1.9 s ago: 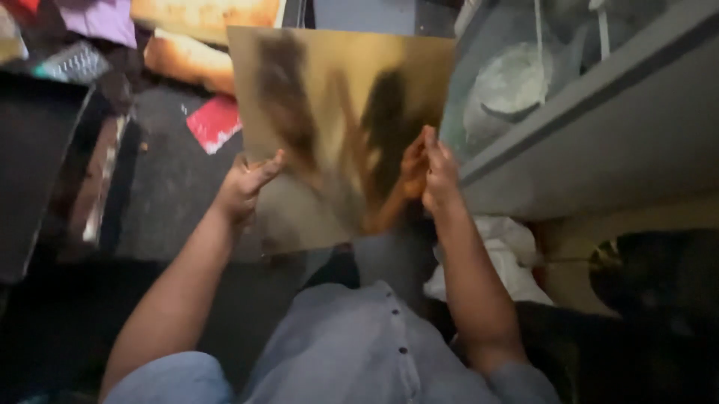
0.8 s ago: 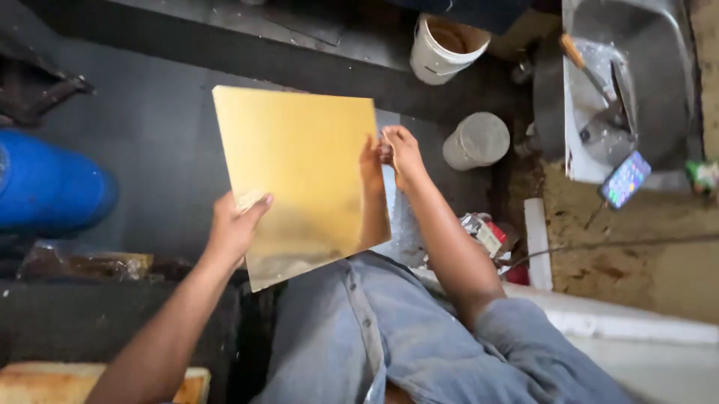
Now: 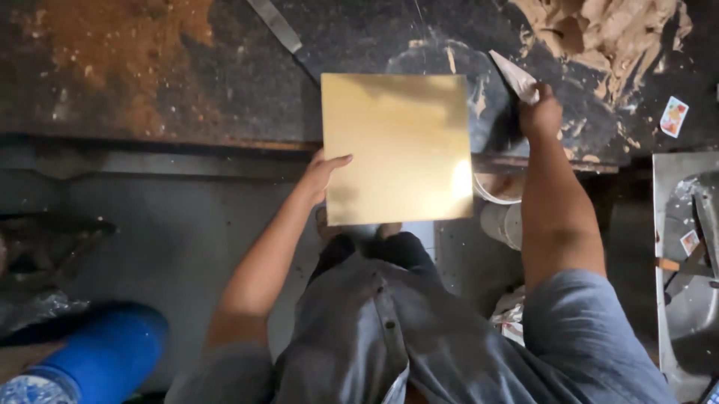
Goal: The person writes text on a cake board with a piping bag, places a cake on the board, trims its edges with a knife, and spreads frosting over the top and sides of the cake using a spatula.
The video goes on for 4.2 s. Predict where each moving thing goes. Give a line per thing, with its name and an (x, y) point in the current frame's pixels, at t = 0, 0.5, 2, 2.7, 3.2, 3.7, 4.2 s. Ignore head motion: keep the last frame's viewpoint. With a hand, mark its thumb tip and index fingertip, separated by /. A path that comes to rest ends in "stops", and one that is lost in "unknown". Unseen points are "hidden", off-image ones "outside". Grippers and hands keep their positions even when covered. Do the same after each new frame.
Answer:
square gold cake board: (397, 148) (318, 87) (336, 70) stops
small piping bag: (517, 79) (553, 21) (296, 41) (393, 62) (331, 61) (330, 63) (342, 68)
left hand: (350, 158)/(350, 148) (282, 99)/(275, 89) (281, 128)/(284, 117) (264, 114)/(266, 106) (316, 115)/(316, 68) (318, 141)/(326, 93) (337, 146)/(343, 99)
right hand: (519, 102)/(536, 85) (606, 32)/(599, 23) outside/(317, 35) (410, 38)/(406, 54) (325, 44)/(327, 48) (334, 33)/(341, 59) (337, 49)/(341, 73)

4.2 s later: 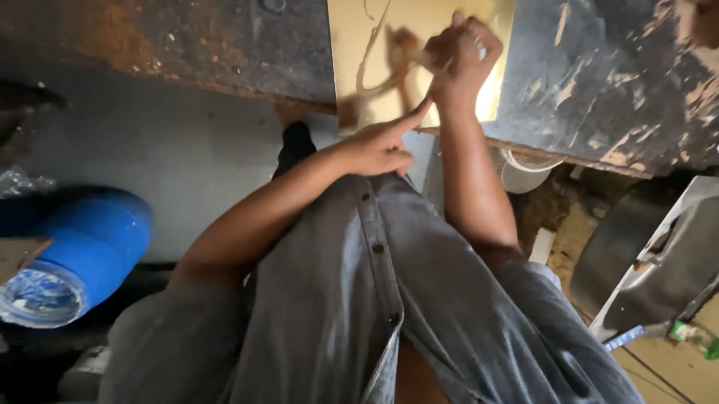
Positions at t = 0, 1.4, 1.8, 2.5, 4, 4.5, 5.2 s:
small piping bag: (440, 56) (476, 33) (472, 38) (446, 91) (467, 83) (510, 55) (555, 65)
left hand: (406, 161)/(428, 96) (446, 147)/(468, 75) (441, 144)/(467, 79) (401, 172)/(422, 103) (332, 100)/(332, 73) (331, 101)/(330, 73) (328, 93)/(326, 64)
right hand: (444, 30)/(435, 58) outside/(514, 13) (529, 3)/(511, 27) (478, 67)/(453, 91) (510, 53)/(511, 54) (550, 38)/(545, 35) (592, 41)/(578, 50)

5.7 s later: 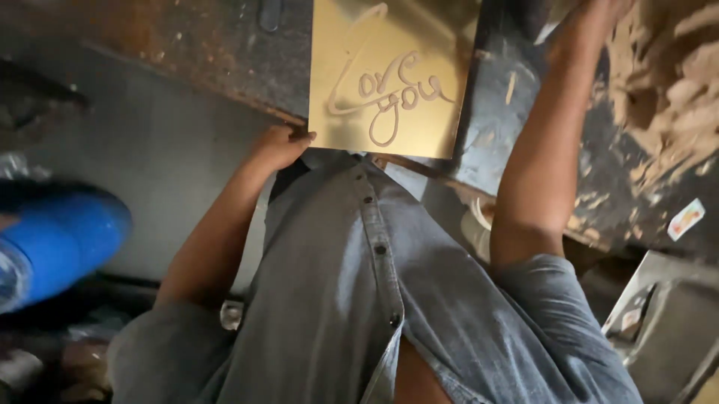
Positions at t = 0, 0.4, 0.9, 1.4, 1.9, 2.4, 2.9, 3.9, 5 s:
square gold cake board: (391, 73) (405, 77) (381, 40) (109, 33) outside outside outside (441, 43) (441, 43)
small piping bag: (556, 20) outside outside outside outside outside hidden hidden hidden
left hand: (315, 135)/(306, 136) (329, 150)/(335, 147) (269, 137)/(279, 130) outside outside outside outside (290, 30)/outside outside
right hand: outside (486, 92)/(487, 115) (478, 87)/(454, 78) (233, 123)/(186, 74) unknown

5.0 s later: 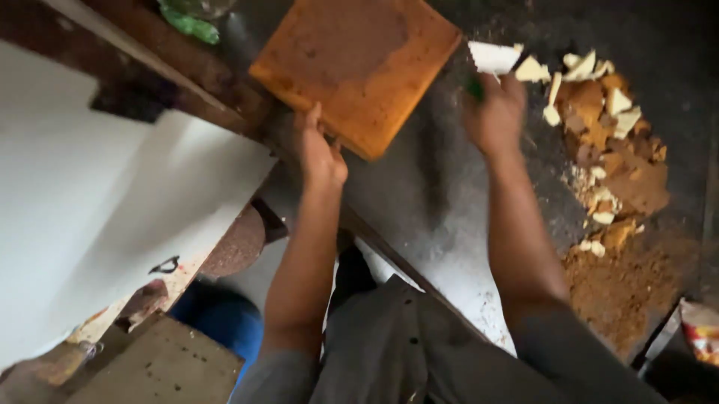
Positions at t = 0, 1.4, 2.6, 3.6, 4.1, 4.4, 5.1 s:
small green cap: (475, 88) (570, 165) stops
square sponge cake with dark patch: (357, 56) (425, 191) outside outside outside outside outside
left hand: (316, 109)/(308, 99) (364, 169)/(387, 169) outside outside outside outside outside/(718, 397)
right hand: (466, 96)/(477, 71) (483, 209)/(481, 171) outside outside outside outside outside

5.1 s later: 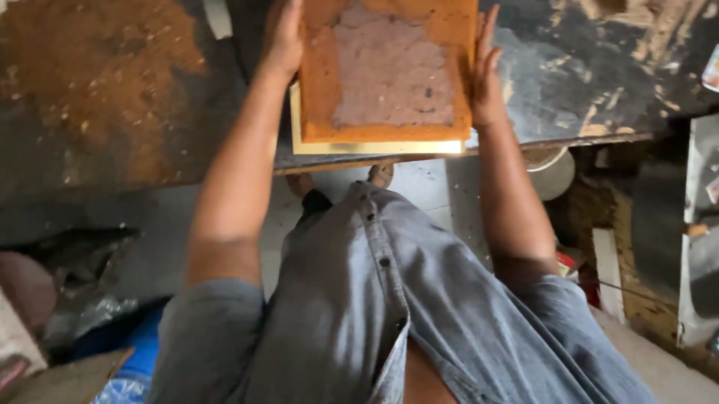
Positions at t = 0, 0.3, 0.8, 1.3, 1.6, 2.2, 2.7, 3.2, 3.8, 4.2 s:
square gold cake board: (382, 67) (382, 67) (382, 67) (382, 67) (382, 67) (382, 67) (382, 67) (385, 57) (270, 82) outside
square sponge cake with dark patch: (389, 58) (387, 52) (391, 41) (391, 54) (391, 56) (395, 56) (390, 47) (394, 51) (268, 81) outside
left hand: outside (296, 30)/outside (314, 91)/(289, 38) (277, 97)/(283, 46) (275, 96)/(279, 51) (289, 100)/(288, 46) (278, 17)/outside (298, 79)/(278, 52) (182, 139)/(214, 130) outside
right hand: (502, 54)/(493, 15) (510, 49)/(500, 0) (528, 38)/outside (560, 67)/(536, 27) (543, 75)/(518, 38) (506, 65)/(497, 27) (499, 42)/(481, 18) (501, 49)/(482, 44) (393, 42)/(358, 56) outside

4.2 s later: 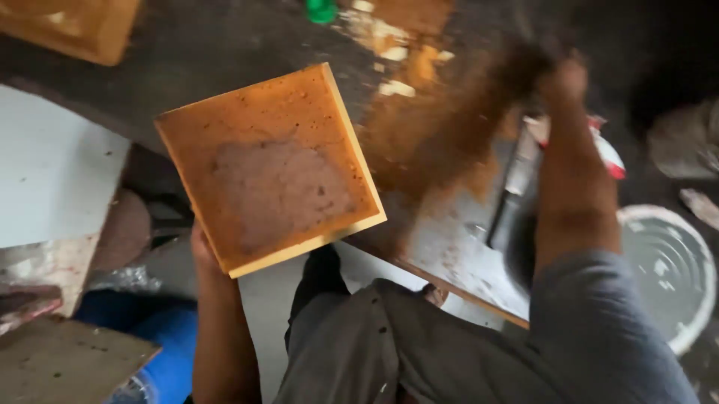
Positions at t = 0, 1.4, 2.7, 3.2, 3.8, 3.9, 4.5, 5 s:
square gold cake board: (273, 171) (216, 116) stops
square sponge cake with dark patch: (267, 168) (204, 109) stops
long serrated knife: (532, 34) (293, 162) (268, 158) (281, 143) (285, 158) (287, 155) (285, 158) (319, 160)
left hand: (202, 210)/(224, 193) (272, 178)/(264, 120) (267, 171)/(265, 118) (269, 173)/(265, 122) (268, 168)/(264, 117) (267, 169)/(264, 118) (268, 145)/(267, 106) (262, 140)/(258, 103)
right hand: (539, 63)/(551, 50) (293, 212)/(303, 191) (275, 221)/(278, 201) (282, 218)/(291, 197) (286, 229)/(294, 205) (286, 231)/(295, 207) (288, 232)/(294, 208) (318, 240)/(326, 220)

